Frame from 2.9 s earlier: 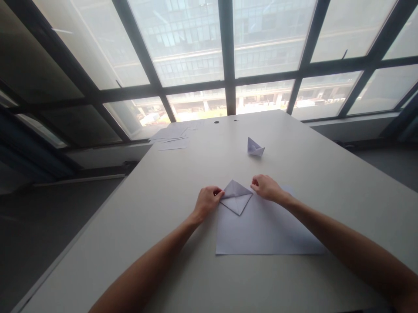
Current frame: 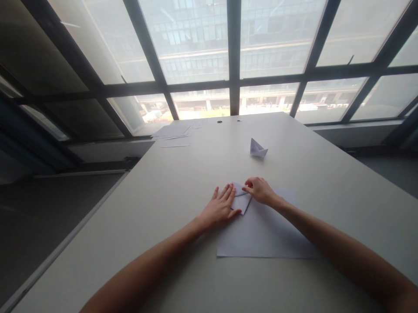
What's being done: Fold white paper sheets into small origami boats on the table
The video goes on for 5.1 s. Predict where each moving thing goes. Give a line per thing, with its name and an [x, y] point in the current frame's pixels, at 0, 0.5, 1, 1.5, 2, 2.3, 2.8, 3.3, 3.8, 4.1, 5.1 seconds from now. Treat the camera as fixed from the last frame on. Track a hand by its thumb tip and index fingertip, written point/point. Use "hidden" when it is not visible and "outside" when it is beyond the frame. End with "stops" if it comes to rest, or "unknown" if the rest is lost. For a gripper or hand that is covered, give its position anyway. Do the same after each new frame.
white folded paper boat: [240, 199] [242, 201] [237, 199] [238, 195] [238, 190] [236, 189] [238, 193] [237, 192] [236, 190] [236, 191] [237, 187]
left hand: [241, 211]/[238, 189] [238, 200]/[240, 192] [231, 195]/[229, 187] [234, 188]/[235, 188] [232, 185]/[235, 189] [230, 195]/[238, 192] [234, 203]/[239, 202] [231, 195]/[231, 197] [228, 192]/[228, 193] [229, 192]/[228, 192] [225, 188]/[230, 186]
right hand: [243, 187]/[245, 187] [243, 192]/[242, 187] [242, 190]/[239, 186] [239, 186]/[238, 183] [241, 182]/[243, 184] [246, 191]/[244, 195] [248, 198]/[245, 200] [245, 190]/[245, 193] [246, 188]/[245, 188] stops

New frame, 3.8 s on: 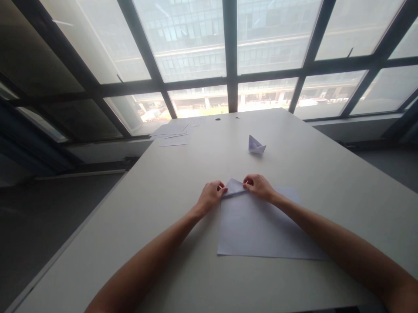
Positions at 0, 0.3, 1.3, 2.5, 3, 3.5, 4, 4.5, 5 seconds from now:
white folded paper boat: [234, 188] [234, 189] [235, 184] [236, 189] [239, 185] [238, 185] [240, 192] [239, 199] [237, 196]
left hand: [227, 189]/[226, 190] [227, 189]/[227, 189] [223, 185]/[227, 183] [230, 187]/[229, 189] [230, 188]/[230, 188] [226, 186]/[227, 184] [237, 192]/[235, 195] [240, 195]/[231, 203] [237, 192]/[233, 200]
right hand: [244, 185]/[243, 186] [245, 186]/[244, 186] [245, 185]/[244, 185] [248, 176]/[246, 185] [250, 175]/[247, 179] [255, 173]/[248, 177] [238, 189]/[239, 192] [246, 177]/[250, 191] [246, 175]/[245, 188]

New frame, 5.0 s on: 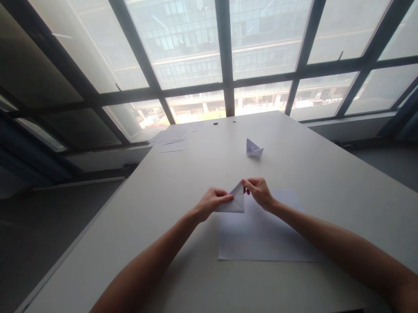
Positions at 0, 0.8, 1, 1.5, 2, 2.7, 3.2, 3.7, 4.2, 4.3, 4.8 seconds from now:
white folded paper boat: [235, 200] [229, 191] [228, 195] [228, 207] [234, 185] [237, 181] [233, 187] [229, 196] [229, 191] [231, 190] [232, 186]
left hand: [235, 196]/[232, 204] [235, 195]/[237, 195] [231, 192]/[235, 194] [220, 182]/[226, 187] [231, 192]/[238, 206] [230, 193]/[237, 208] [232, 192]/[241, 198] [230, 190]/[236, 192] [222, 183]/[234, 183] [225, 186]/[236, 185] [226, 188]/[237, 189]
right hand: [243, 179]/[243, 192] [235, 195]/[239, 202] [235, 199]/[239, 205] [236, 204]/[242, 209] [240, 188]/[247, 195] [244, 182]/[250, 190] [238, 191]/[244, 197] [235, 197]/[242, 203] [235, 194]/[241, 201] [236, 192]/[241, 198] [236, 188]/[237, 188]

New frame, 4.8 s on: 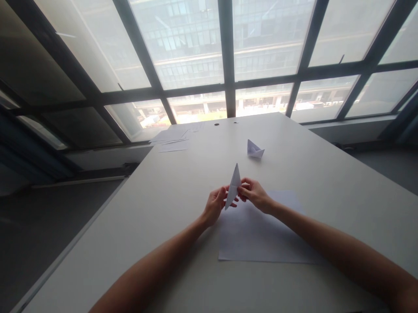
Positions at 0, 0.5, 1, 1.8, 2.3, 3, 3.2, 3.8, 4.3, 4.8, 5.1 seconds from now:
white folded paper boat: [233, 186] [235, 192] [232, 187] [236, 188] [236, 187] [236, 191] [236, 191] [237, 186] [236, 191] [238, 196] [235, 195]
left hand: [227, 188]/[238, 189] [233, 193]/[240, 189] [226, 189]/[236, 191] [236, 196]/[241, 190] [227, 189]/[230, 181] [232, 193]/[226, 187] [237, 197]/[234, 189] [237, 198]/[236, 193] [237, 198]/[236, 201] [237, 201]/[239, 204] [239, 200]/[240, 197]
right hand: [237, 188]/[238, 188] [238, 190]/[240, 189] [238, 188]/[243, 187] [233, 194]/[236, 194] [244, 186]/[242, 184] [238, 193]/[237, 186] [238, 192]/[238, 191] [239, 187]/[239, 188] [241, 187]/[240, 192] [241, 189]/[242, 196] [239, 194]/[237, 198]

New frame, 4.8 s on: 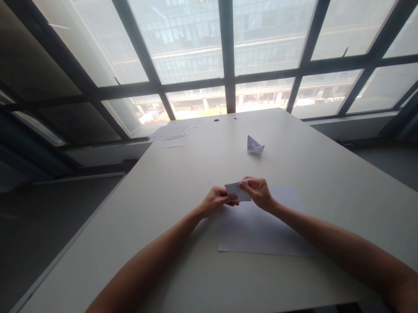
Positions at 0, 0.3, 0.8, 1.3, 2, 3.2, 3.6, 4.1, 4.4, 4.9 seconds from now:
white folded paper boat: [238, 191] [234, 190] [232, 194] [234, 196] [229, 185] [231, 184] [231, 181] [229, 182] [224, 178] [226, 182]
left hand: [237, 197]/[239, 200] [238, 195]/[240, 192] [237, 198]/[240, 195] [238, 199]/[234, 204] [228, 183]/[231, 181] [223, 180]/[226, 178] [225, 181]/[230, 182] [230, 185]/[235, 187] [225, 181]/[229, 182] [228, 184]/[232, 184]
right hand: [240, 184]/[242, 191] [238, 189]/[237, 193] [237, 199]/[230, 194] [240, 191]/[232, 192] [235, 192]/[235, 198] [239, 188]/[239, 194] [239, 186]/[240, 193] [236, 187]/[236, 195] [235, 189]/[234, 193] [236, 188]/[237, 199]

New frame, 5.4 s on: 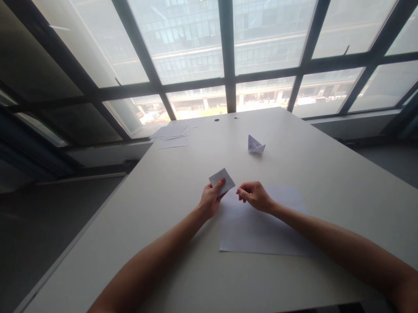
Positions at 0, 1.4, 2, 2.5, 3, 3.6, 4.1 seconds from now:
white folded paper boat: [222, 182] [235, 198] [236, 193] [233, 177] [233, 188] [234, 183] [234, 196]
left hand: [223, 178]/[224, 179] [240, 199]/[239, 199] [228, 185]/[234, 180] [212, 175]/[219, 170] [217, 179]/[227, 179] [223, 181]/[223, 169] [235, 191]/[235, 190]
right hand: [237, 190]/[239, 198] [238, 193]/[237, 193] [243, 181]/[242, 183] [254, 171]/[254, 171] [251, 169]/[244, 178] [242, 186]/[244, 186] [240, 192]/[243, 194]

